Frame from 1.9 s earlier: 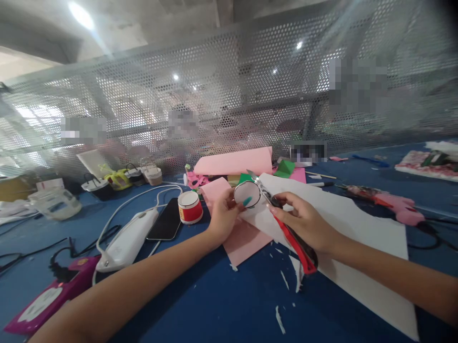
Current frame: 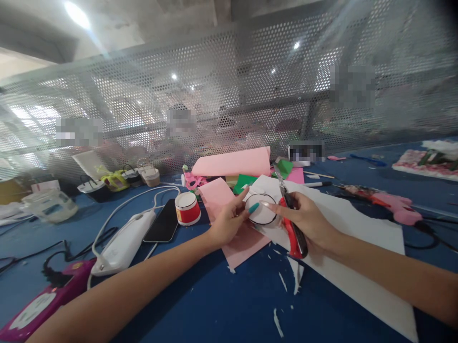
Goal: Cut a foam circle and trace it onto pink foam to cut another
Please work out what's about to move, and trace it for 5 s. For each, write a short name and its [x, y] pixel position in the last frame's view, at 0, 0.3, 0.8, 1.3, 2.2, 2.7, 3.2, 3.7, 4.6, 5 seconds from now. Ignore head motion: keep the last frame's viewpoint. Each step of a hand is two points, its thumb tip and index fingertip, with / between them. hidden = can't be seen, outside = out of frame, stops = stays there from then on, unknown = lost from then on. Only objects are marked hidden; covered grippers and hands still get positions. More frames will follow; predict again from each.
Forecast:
white foam circle: [260, 209] [264, 213] [264, 215] [264, 209] [258, 200] [256, 199] [252, 197] [244, 197] [250, 205] [251, 206]
red and black utility knife: [289, 225] [290, 220] [288, 219] [291, 216] [288, 219] [288, 220] [287, 221] [291, 237] [295, 240] [297, 240]
left hand: [257, 209]/[255, 190] [257, 208]/[250, 201] [247, 210]/[244, 220] [240, 196]/[237, 207] [251, 205]/[247, 189] [252, 207]/[246, 189] [253, 206]/[246, 192] [243, 207]/[246, 197] [247, 212]/[254, 201] [247, 213]/[257, 202]

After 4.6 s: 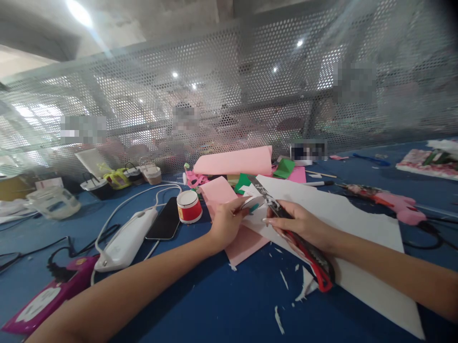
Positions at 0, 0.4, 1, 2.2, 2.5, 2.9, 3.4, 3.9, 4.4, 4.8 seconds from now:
left hand: [248, 210]/[255, 199] [249, 212]/[258, 201] [246, 209]/[252, 205] [251, 212]/[256, 202] [250, 210]/[254, 206] [248, 206]/[249, 206] [248, 207]/[251, 206] [247, 208]/[251, 208] [245, 208]/[249, 207] [246, 211]/[254, 206]

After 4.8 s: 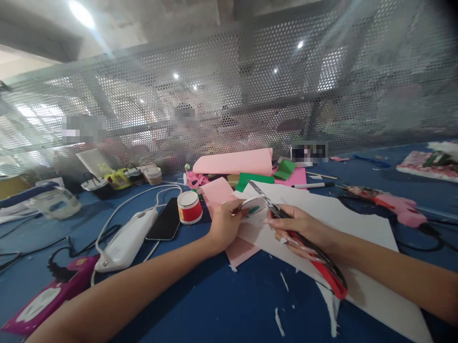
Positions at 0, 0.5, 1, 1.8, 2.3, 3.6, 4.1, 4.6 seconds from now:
white foam circle: [253, 206] [253, 206] [249, 198] [262, 206] [261, 206] [261, 204] [259, 203] [257, 206]
red and black utility knife: [303, 243] [303, 243] [302, 239] [300, 233] [301, 234] [301, 232] [302, 233] [298, 235]
left hand: [247, 212]/[254, 207] [246, 211]/[251, 209] [251, 201]/[247, 202] [258, 206]/[256, 204] [252, 205]/[252, 189] [262, 220]/[255, 198] [263, 220]/[251, 189] [257, 208]/[252, 201]
right hand: [267, 222]/[271, 221] [267, 223]/[270, 222] [270, 218]/[275, 217] [271, 203]/[284, 214] [272, 203]/[286, 216] [274, 203]/[286, 216] [272, 205]/[284, 216] [270, 206]/[282, 216]

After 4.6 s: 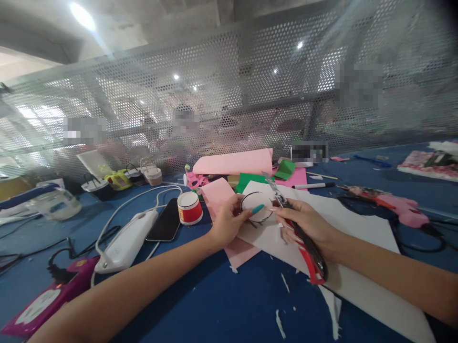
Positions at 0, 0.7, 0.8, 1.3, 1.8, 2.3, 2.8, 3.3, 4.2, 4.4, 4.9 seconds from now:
white foam circle: [257, 207] [245, 196] [245, 196] [249, 198] [250, 201] [253, 205] [252, 203] [249, 200] [248, 200] [248, 201] [252, 208]
red and black utility knife: [299, 236] [286, 231] [286, 230] [286, 227] [287, 228] [288, 231] [288, 230] [288, 229] [288, 228] [289, 229] [291, 230]
left hand: [257, 208]/[252, 202] [249, 202]/[239, 194] [250, 203]/[240, 194] [253, 206]/[244, 196] [251, 210]/[247, 197] [250, 213]/[250, 198] [252, 212]/[250, 199] [249, 209]/[248, 195] [245, 207]/[245, 195] [244, 209]/[246, 195] [246, 215]/[253, 200]
right hand: [270, 207]/[282, 217] [270, 208]/[263, 205] [270, 208]/[265, 212] [269, 207]/[269, 217] [269, 209]/[268, 220] [270, 209]/[269, 219] [269, 208]/[269, 223] [268, 208]/[270, 219] [268, 209]/[269, 217] stops

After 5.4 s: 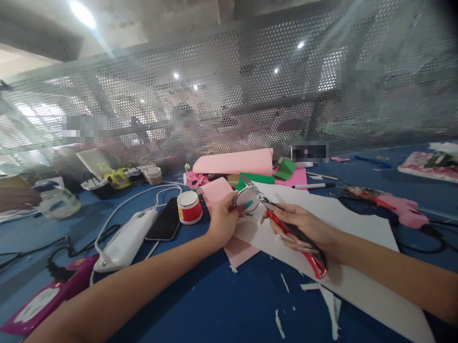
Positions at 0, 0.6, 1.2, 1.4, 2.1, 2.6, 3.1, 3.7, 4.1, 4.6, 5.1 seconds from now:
white foam circle: [248, 199] [251, 207] [251, 205] [249, 199] [248, 198] [247, 202] [245, 202] [239, 198] [232, 197] [228, 196] [237, 203]
red and black utility knife: [290, 230] [289, 230] [289, 230] [292, 227] [293, 227] [292, 225] stops
left hand: [245, 209]/[248, 196] [246, 213]/[254, 200] [247, 212]/[250, 206] [250, 207]/[245, 197] [253, 206]/[241, 181] [254, 209]/[245, 188] [253, 212]/[240, 190] [251, 202]/[239, 192] [227, 192]/[242, 184] [221, 190]/[231, 184] [225, 182]/[243, 182]
right hand: [268, 210]/[267, 219] [268, 211]/[266, 219] [268, 212]/[267, 221] [272, 205]/[271, 214] [272, 204]/[274, 217] [274, 203]/[275, 213] stops

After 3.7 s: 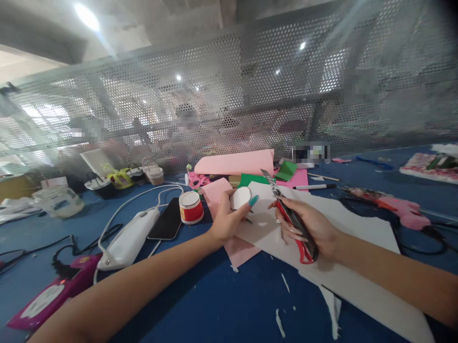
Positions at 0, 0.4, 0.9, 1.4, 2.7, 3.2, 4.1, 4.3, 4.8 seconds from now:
white foam circle: [240, 198] [234, 197] [229, 197] [238, 203] [241, 200] [244, 200] stops
red and black utility knife: [293, 221] [293, 222] [293, 221] [293, 221] [292, 223] [294, 230] [297, 234] stops
left hand: [252, 202]/[240, 192] [228, 192]/[243, 184] [223, 190]/[232, 185] [227, 183]/[244, 183] [249, 201]/[247, 193] [252, 205]/[249, 195] [257, 209]/[253, 202] [259, 212]/[255, 203] [256, 208]/[253, 200]
right hand: [278, 200]/[276, 209] [278, 201]/[277, 209] [278, 200]/[276, 211] [278, 201]/[277, 211] [278, 202]/[276, 211] [275, 204]/[273, 217] [272, 209]/[282, 231] stops

